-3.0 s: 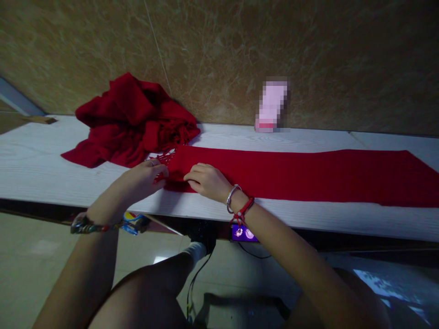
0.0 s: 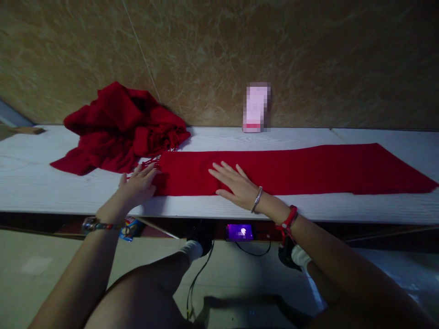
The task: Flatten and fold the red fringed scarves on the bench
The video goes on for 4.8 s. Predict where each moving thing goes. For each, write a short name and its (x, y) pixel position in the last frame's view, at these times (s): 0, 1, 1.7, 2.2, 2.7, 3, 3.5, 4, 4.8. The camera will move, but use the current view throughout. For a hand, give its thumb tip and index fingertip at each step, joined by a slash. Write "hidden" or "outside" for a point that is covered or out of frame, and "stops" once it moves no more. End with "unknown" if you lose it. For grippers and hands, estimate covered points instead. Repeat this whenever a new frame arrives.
left hand: (154, 180)/(161, 171) (217, 188)/(221, 175) (204, 192)/(210, 181) (224, 176)/(222, 165) (175, 173)/(168, 165) (195, 164)/(188, 155) (209, 161)/(203, 153) (188, 158)/(175, 152) (200, 170)/(196, 161)
right hand: (216, 192)/(206, 176) (242, 200)/(232, 187) (245, 201)/(235, 186) (233, 181)/(236, 164) (238, 185)/(239, 168) (238, 183)/(239, 167) (244, 169)/(246, 157) (242, 167)/(245, 155) (285, 177)/(281, 165)

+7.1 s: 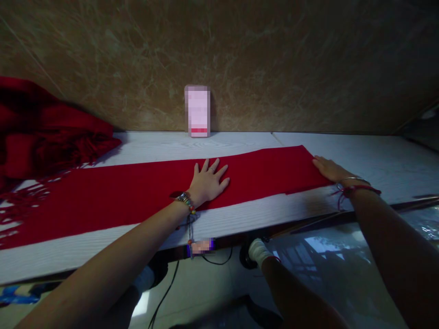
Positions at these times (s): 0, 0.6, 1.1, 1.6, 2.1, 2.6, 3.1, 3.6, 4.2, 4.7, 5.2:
left hand: (229, 178)/(226, 166) (229, 178)/(221, 163) (230, 177)/(222, 164) (178, 174)/(176, 164) (63, 186)/(75, 176) (163, 203)/(166, 186) (118, 200)/(119, 186) (124, 218)/(135, 210) (104, 218)/(141, 206) (116, 211)/(130, 208) (114, 220)/(122, 221)
right hand: (310, 158)/(306, 154) (266, 155)/(263, 150) (290, 148)/(292, 150) (214, 189)/(217, 174) (215, 190)/(216, 175) (215, 190)/(215, 175) (200, 197)/(194, 187) (169, 213)/(175, 214) (167, 213)/(171, 214) (165, 216)/(169, 214) (169, 212)/(170, 213)

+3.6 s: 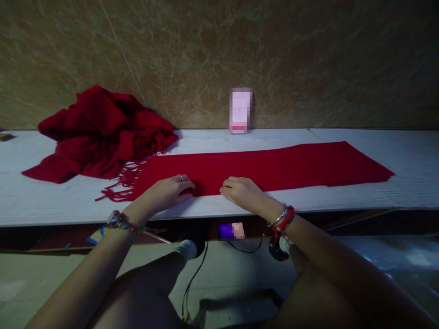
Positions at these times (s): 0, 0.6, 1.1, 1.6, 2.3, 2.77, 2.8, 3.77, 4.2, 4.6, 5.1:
left hand: (190, 192)/(194, 189) (178, 190)/(198, 186) (186, 186)/(191, 187) (185, 192)/(188, 195) (186, 192)/(187, 194) (186, 193)/(186, 196) (185, 194)/(186, 196) (188, 198)/(186, 201) (205, 186)/(205, 173) (205, 187)/(203, 172) (183, 177)/(169, 167)
right hand: (222, 192)/(224, 195) (221, 192)/(222, 194) (219, 194)/(220, 193) (222, 191)/(221, 193) (214, 196)/(216, 193) (221, 191)/(219, 193) (221, 191)/(219, 193) (221, 197)/(214, 197) (220, 199)/(217, 200) (214, 185)/(216, 166) (214, 190)/(215, 172)

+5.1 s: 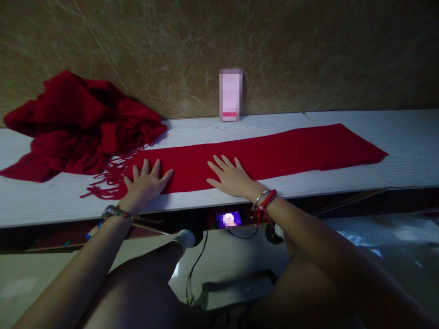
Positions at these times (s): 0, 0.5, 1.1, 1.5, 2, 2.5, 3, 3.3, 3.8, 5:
left hand: (173, 169)/(159, 160) (189, 173)/(187, 161) (183, 165)/(179, 156) (180, 169)/(173, 158) (205, 169)/(199, 156) (232, 154)/(230, 144) (163, 155)/(154, 151) (162, 151)/(153, 145) (218, 151)/(221, 143) (228, 144)/(230, 143)

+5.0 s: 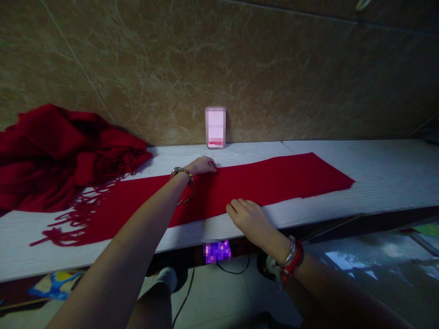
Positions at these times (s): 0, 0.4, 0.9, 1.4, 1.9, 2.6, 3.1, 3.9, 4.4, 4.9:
red fringed scarf: (221, 189) (222, 189) (251, 174) (284, 188) (260, 188) (197, 195) (195, 196) (204, 194) (209, 195) (198, 192)
left hand: (214, 171)/(216, 170) (218, 171)/(220, 169) (256, 131)/(262, 129) (322, 157)/(317, 144) (292, 168)/(291, 159) (219, 178)/(220, 167) (220, 174)/(221, 161) (233, 163)/(234, 165) (243, 161)/(242, 158) (244, 164)/(246, 161)
right hand: (233, 210)/(229, 213) (235, 209)/(231, 213) (307, 165)/(290, 163) (359, 178)/(346, 175) (331, 188)/(318, 176) (260, 202)/(247, 191) (259, 202)/(249, 191) (264, 202)/(252, 191) (257, 200)/(248, 197) (260, 201)/(252, 202)

